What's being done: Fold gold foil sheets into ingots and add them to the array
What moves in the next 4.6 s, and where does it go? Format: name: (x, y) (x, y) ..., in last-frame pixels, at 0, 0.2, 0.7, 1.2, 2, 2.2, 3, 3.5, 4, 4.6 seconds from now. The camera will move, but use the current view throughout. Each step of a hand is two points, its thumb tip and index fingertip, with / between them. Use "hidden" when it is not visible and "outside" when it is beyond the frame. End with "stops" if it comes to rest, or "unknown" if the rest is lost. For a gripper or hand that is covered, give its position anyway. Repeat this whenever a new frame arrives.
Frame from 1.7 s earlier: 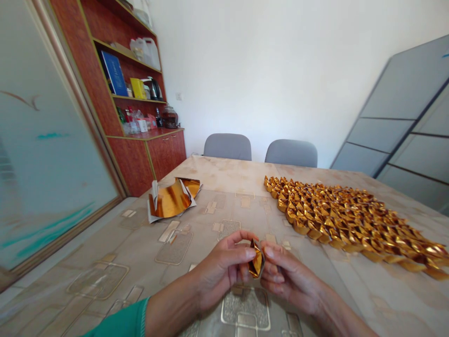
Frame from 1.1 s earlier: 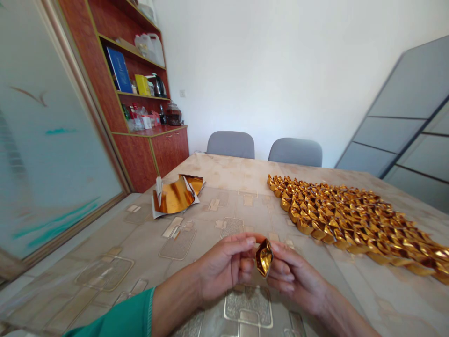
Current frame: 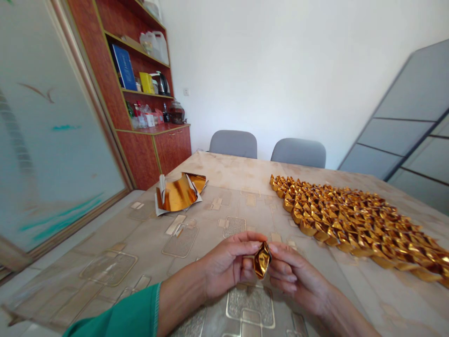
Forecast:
gold foil ingot: (262, 261) (261, 263) (265, 257) (259, 258) (259, 256) (259, 257) (257, 250) (263, 236) (269, 251) (268, 258)
left hand: (261, 247)/(262, 242) (260, 249)/(259, 244) (262, 250)/(262, 239) (267, 251)/(258, 243) (268, 254)/(261, 242) (267, 262)/(261, 242) (263, 248)/(258, 243) (262, 247)/(260, 222) (261, 247)/(262, 227) (261, 241)/(269, 239)
right hand: (270, 248)/(274, 258) (269, 249)/(273, 261) (272, 247)/(278, 258) (267, 248)/(272, 259) (267, 245)/(270, 255) (266, 247)/(268, 256) (268, 246)/(266, 251) (278, 243)/(277, 250) (275, 248)/(263, 246) (276, 257)/(261, 251)

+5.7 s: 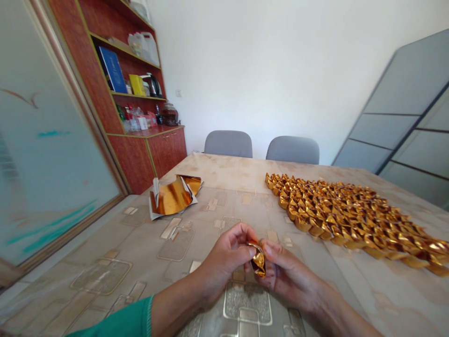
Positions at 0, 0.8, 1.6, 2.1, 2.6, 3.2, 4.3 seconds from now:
gold foil ingot: (258, 260) (257, 250) (253, 251) (250, 253) (257, 245) (257, 238) (258, 238)
left hand: (260, 252)/(255, 244) (259, 248)/(254, 235) (255, 247)/(254, 238) (255, 251)/(255, 241) (259, 253)/(262, 238) (256, 245)/(257, 231) (257, 240)/(258, 234)
right hand: (264, 248)/(263, 253) (263, 243)/(257, 245) (261, 243)/(259, 246) (260, 243)/(257, 247) (265, 237)/(260, 246) (263, 240)/(261, 236) (261, 249)/(252, 235)

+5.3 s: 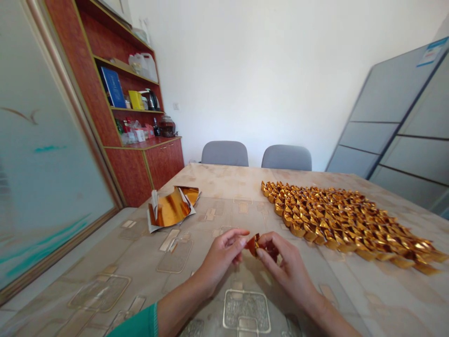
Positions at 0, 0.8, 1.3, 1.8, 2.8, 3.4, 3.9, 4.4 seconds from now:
gold foil ingot: (254, 245) (368, 255) outside hidden hidden hidden hidden hidden
gold foil sheet with white back: (170, 208) (170, 208) (170, 208) (172, 202) (183, 199) (241, 240) (254, 261) (248, 270)
left hand: (249, 238)/(250, 235) (245, 242)/(246, 236) (243, 242)/(245, 236) (185, 213)/(186, 205) (173, 200)/(178, 197) (228, 236)/(228, 229) (232, 257)/(236, 240) (227, 256)/(235, 240)

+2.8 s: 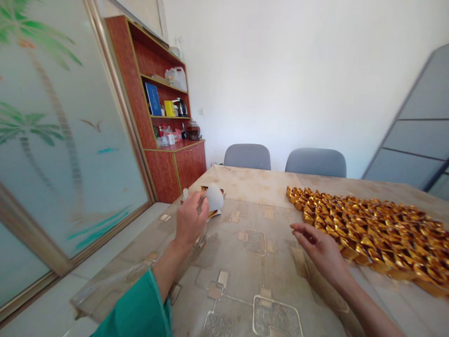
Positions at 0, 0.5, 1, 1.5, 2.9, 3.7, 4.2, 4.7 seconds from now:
gold foil sheet with white back: (213, 198) (270, 245) (286, 269) (277, 277) (278, 266) (271, 266) (270, 267) (278, 266)
left hand: (206, 199)/(209, 197) (259, 240)/(256, 232) (261, 262)/(263, 244) (256, 259)/(262, 244) (261, 268)/(267, 256) (255, 263)/(260, 252) (252, 262)/(253, 254) (269, 275)/(279, 275)
right hand: (295, 232)/(291, 228) (285, 238)/(280, 233) (313, 265)/(298, 234) (313, 307)/(289, 262) (287, 261)/(295, 274) (287, 262)/(295, 273) (287, 264)/(293, 273) (289, 262)/(288, 257)

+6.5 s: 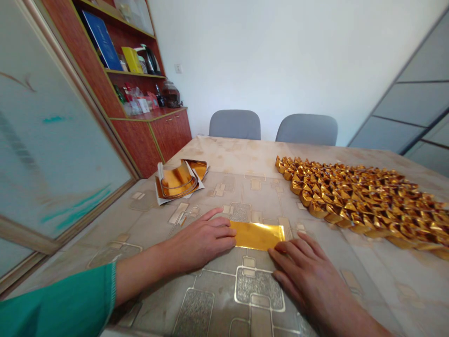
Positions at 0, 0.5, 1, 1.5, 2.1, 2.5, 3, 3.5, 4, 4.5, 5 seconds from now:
gold foil sheet with white back: (255, 236) (255, 232) (256, 236) (252, 238) (253, 237) (253, 237) (252, 239) (253, 237) (258, 242) (263, 251) (256, 252)
left hand: (229, 245)/(235, 249) (238, 245)/(234, 246) (235, 241)/(234, 243) (234, 244)/(230, 244) (234, 238)/(228, 239) (233, 238)/(227, 239) (232, 238)/(224, 236) (239, 259)/(243, 254) (236, 264)/(252, 256) (243, 240)/(245, 239) (244, 236)/(248, 236)
right hand: (275, 268)/(271, 263) (251, 258)/(250, 257) (256, 252)/(258, 260) (254, 251)/(257, 262) (253, 243)/(257, 258) (253, 244)/(255, 255) (249, 245)/(250, 246) (248, 244)/(249, 243) (273, 243)/(264, 243) (277, 246)/(266, 250) (268, 251)/(252, 241)

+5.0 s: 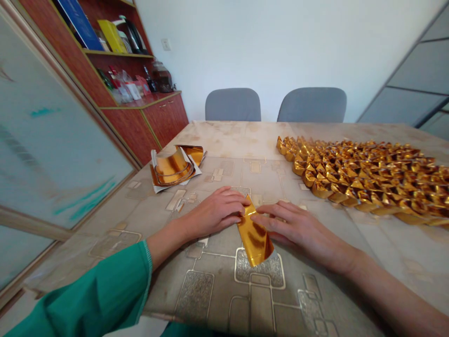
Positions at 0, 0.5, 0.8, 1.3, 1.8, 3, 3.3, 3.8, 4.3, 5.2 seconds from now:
gold foil sheet with white back: (255, 234) (249, 232) (251, 227) (247, 234) (247, 226) (242, 224) (242, 221) (244, 221) stops
left hand: (243, 219)/(247, 219) (250, 237)/(247, 220) (258, 258)/(249, 242) (244, 273)/(243, 264) (243, 252)/(241, 259) (219, 267)/(231, 261) (227, 255)/(228, 261) (232, 266)/(237, 261) (236, 261)/(242, 257) (243, 248)/(239, 251)
right hand: (268, 232)/(251, 223) (262, 242)/(257, 246) (261, 235)/(258, 240) (262, 252)/(257, 253) (268, 253)/(249, 242) (245, 235)/(252, 242) (245, 236)/(252, 241) (243, 237)/(252, 241) (247, 238)/(255, 231) (257, 228)/(247, 187)

